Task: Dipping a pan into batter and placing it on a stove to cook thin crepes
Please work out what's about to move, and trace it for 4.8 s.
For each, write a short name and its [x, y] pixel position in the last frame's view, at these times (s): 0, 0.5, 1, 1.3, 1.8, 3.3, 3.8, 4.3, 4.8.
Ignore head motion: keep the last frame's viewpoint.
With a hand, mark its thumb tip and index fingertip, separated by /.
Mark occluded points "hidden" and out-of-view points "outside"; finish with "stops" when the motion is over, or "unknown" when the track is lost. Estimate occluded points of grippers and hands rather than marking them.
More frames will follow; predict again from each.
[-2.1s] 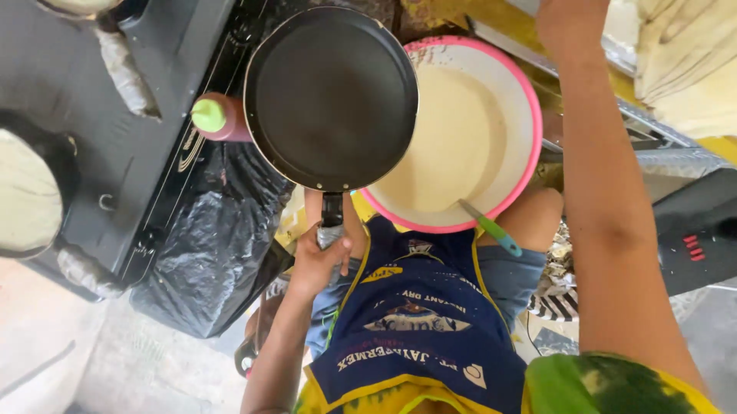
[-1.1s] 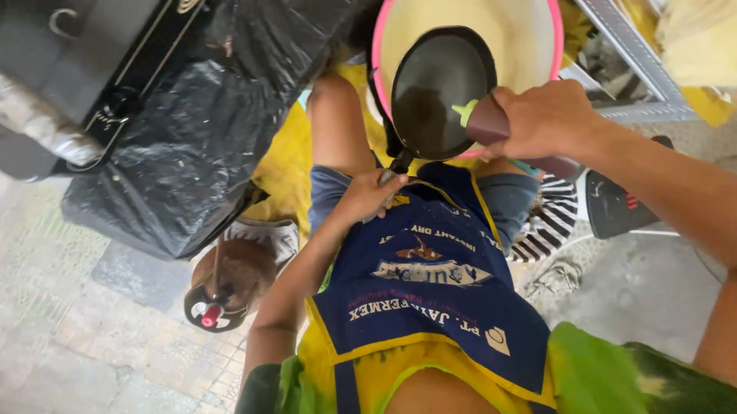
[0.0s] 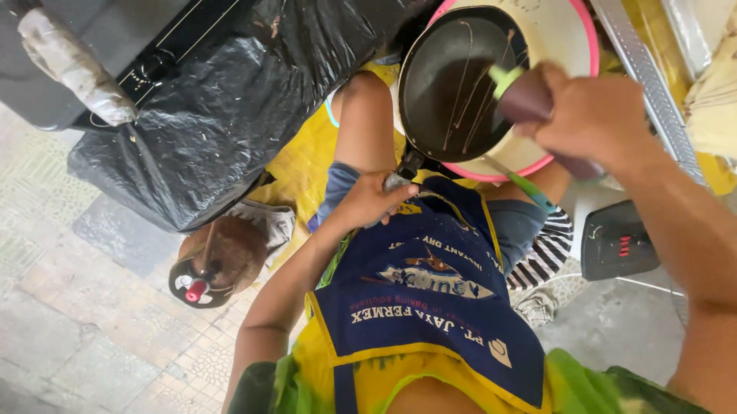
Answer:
black crepe pan with wrapped handle: [463, 85] [300, 25] [358, 45] [478, 86] [498, 65] [541, 88] [556, 100] [571, 98] [569, 104]
chocolate squeeze bottle with green cap: [544, 115] [488, 17] outside outside stops
ladle with green handle: [518, 182] [518, 182] [516, 172] [515, 166] [580, 157] [564, 110] [597, 122] [634, 126] [631, 127]
left hand: [417, 187]/[398, 201] [350, 167]/[336, 176] [367, 198]/[352, 183] [407, 174]/[383, 176] [418, 123]/[389, 112] [485, 123]/[465, 143] [471, 168]/[452, 171] [477, 182]/[460, 184] [478, 186]/[462, 189]
right hand: [515, 138]/[539, 84] [461, 29]/outside [440, 106]/[458, 73] [538, 177]/[536, 181] [631, 201]/[636, 177] [594, 188]/[612, 157] [600, 195]/[624, 172] [630, 205]/[665, 177] [636, 205]/[665, 176]

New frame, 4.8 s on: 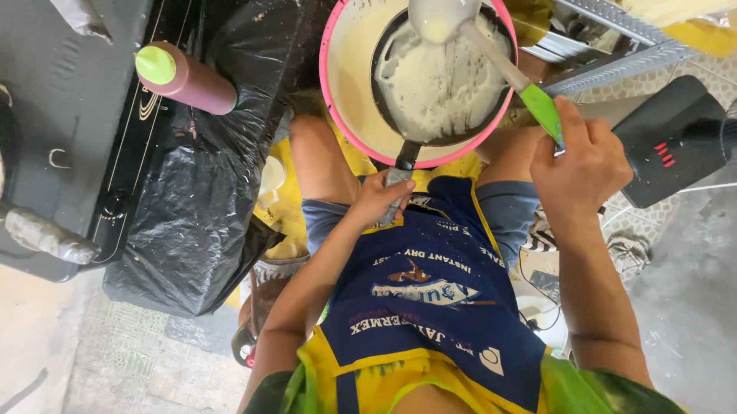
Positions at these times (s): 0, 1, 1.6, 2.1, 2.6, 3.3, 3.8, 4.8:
black crepe pan with wrapped handle: [443, 76] [392, 77] [421, 68] [387, 61] [299, 37] outside outside outside
black crepe pan with wrapped handle: [29, 228] [29, 228] [29, 228] [29, 228] outside outside outside outside
ladle with green handle: [507, 69] [500, 91] [454, 148] [460, 153] [467, 158] stops
thin crepe with chocolate stripes: outside outside outside outside outside [120, 12] outside outside
left hand: [415, 182]/[404, 190] [368, 167]/[348, 175] [349, 151]/[335, 151] [360, 157]/[351, 161] [250, 154]/[260, 162] [49, 218]/[84, 211] [169, 225]/[182, 232] [393, 114]/[370, 83]
right hand: [558, 137]/[561, 99] [546, 143]/[549, 117] [477, 166]/[469, 154] [379, 181]/[377, 155] outside/[8, 248] [317, 125]/[268, 117] [645, 41]/[658, 31] [530, 9]/outside

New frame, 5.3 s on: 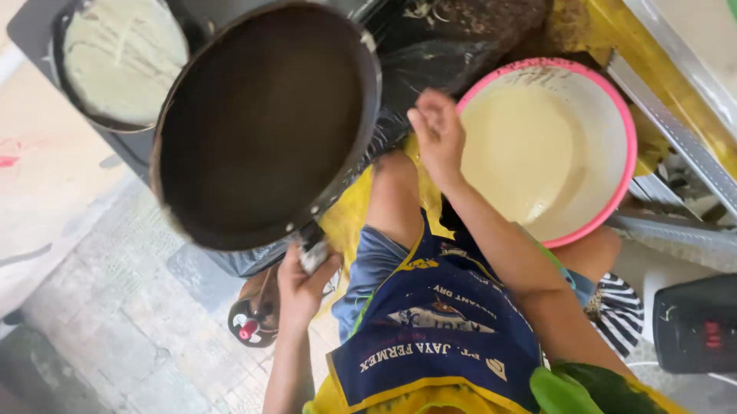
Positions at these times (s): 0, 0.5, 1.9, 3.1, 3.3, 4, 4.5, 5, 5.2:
black crepe pan with wrapped handle: [267, 127] [360, 141] [280, 94] [566, 192] [546, 169] [504, 145] [526, 147] [507, 127] [506, 121]
chocolate squeeze bottle with green cap: [413, 101] [480, 121] [405, 52] [380, 54] stops
ladle with green handle: [540, 251] [540, 251] [540, 251] [540, 251] [540, 251] [618, 228] [589, 212] [620, 172] [609, 183]
left hand: [341, 258]/[332, 249] [356, 247]/[349, 256] [339, 222]/[334, 226] [485, 269]/[470, 270] [480, 256]/[462, 256] [438, 210]/[415, 204] [469, 187]/[445, 204] [449, 187]/[450, 207] [466, 206]/[466, 218]
right hand: [404, 120]/[425, 103] [448, 111]/[480, 73] [385, 80]/[409, 30] [636, 343]/[660, 334] [643, 310]/[639, 314] [662, 265]/[658, 258] [642, 278]/[649, 246] [642, 245]/[665, 211] [642, 261]/[655, 226]

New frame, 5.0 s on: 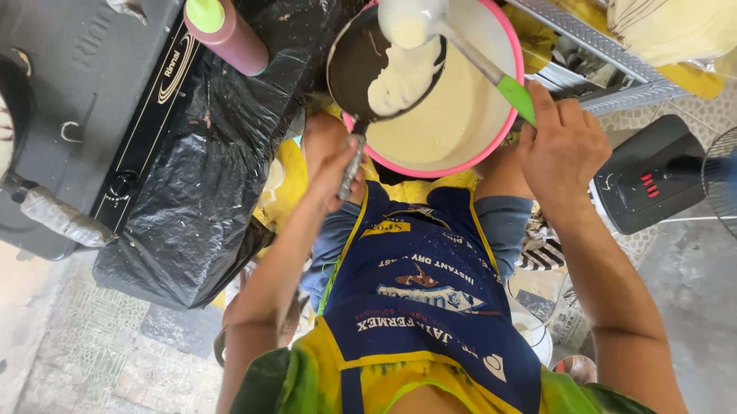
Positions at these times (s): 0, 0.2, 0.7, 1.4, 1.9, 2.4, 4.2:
black crepe pan with wrapped handle: [386, 63] [383, 58] [429, 105] [463, 94] [452, 88] [422, 74] outside
ladle with green handle: [474, 60] [465, 73] [476, 92] [530, 88] [531, 91] [516, 110] [481, 168]
left hand: [355, 141]/[365, 161] [380, 154]/[386, 165] [401, 140]/[394, 159] [416, 178]/[403, 185] [410, 173]/[398, 182] [366, 156]/[351, 150] [198, 2]/[223, 15]
right hand: [531, 123]/[533, 82] [533, 137]/[527, 98] [523, 145]/[528, 123] [561, 162]/[576, 130] [552, 159]/[571, 130] [539, 162]/[545, 145] unknown

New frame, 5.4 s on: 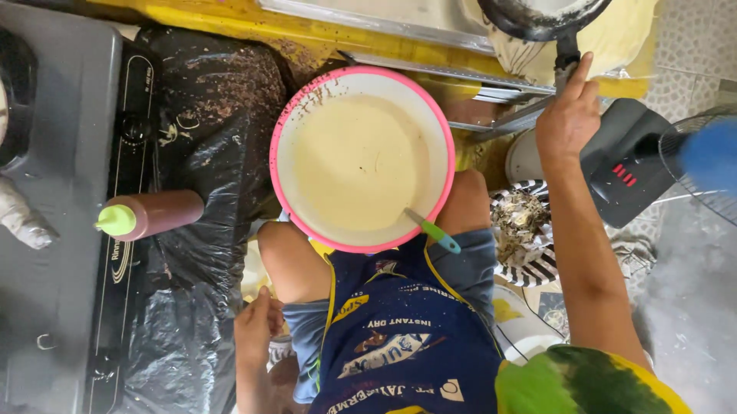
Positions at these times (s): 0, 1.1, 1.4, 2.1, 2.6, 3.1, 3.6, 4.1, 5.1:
black crepe pan with wrapped handle: [544, 12] outside [138, 319] [339, 237] [293, 233] outside [290, 237] [321, 200] [291, 190]
chocolate squeeze bottle with green cap: [153, 214] [155, 210] [218, 193] [423, 240] [409, 250] [150, 219] [162, 225] stops
ladle with green handle: [432, 230] [432, 230] [432, 230] [432, 230] [432, 230] [432, 230] [420, 218] [440, 216] [343, 226]
left hand: [264, 288]/[281, 308] outside [246, 375]/[258, 392] [351, 303]/[350, 315] [313, 311]/[314, 329] outside [308, 317]/[304, 332] [304, 265]/[284, 270] [326, 262]/[340, 269]
right hand: [567, 96]/[594, 56] [161, 253]/[153, 179] [155, 202]/[166, 189] [400, 257]/[424, 222] [361, 263]/[393, 221] [152, 256]/[144, 193] [446, 205]/[453, 202] [509, 221]/[498, 192] [443, 236]/[418, 213]

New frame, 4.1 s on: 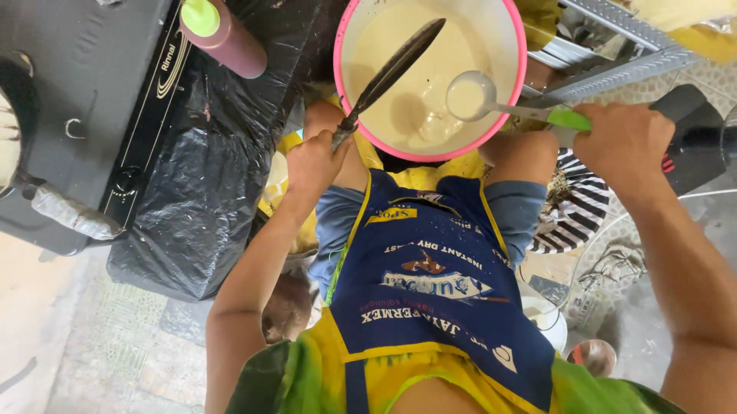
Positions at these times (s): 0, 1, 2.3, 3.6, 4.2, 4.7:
black crepe pan with wrapped handle: [9, 140] [9, 140] [9, 140] [9, 140] [9, 140] outside
black crepe pan with wrapped handle: [400, 64] [383, 32] [465, 58] [429, 64] [401, 75] [317, 78]
ladle with green handle: [516, 110] [457, 41] [519, 71] [455, 147] hidden hidden
left hand: [350, 143]/[327, 145] [378, 139]/[387, 154] [411, 150]/[404, 163] [357, 143]/[352, 141] [312, 149]/[315, 152] [269, 161]/[274, 168]
right hand: [581, 134]/[574, 107] [534, 106]/[526, 65] [550, 139]/[559, 110] [475, 165]/[474, 152] [200, 215]/[183, 197] outside/[2, 217]

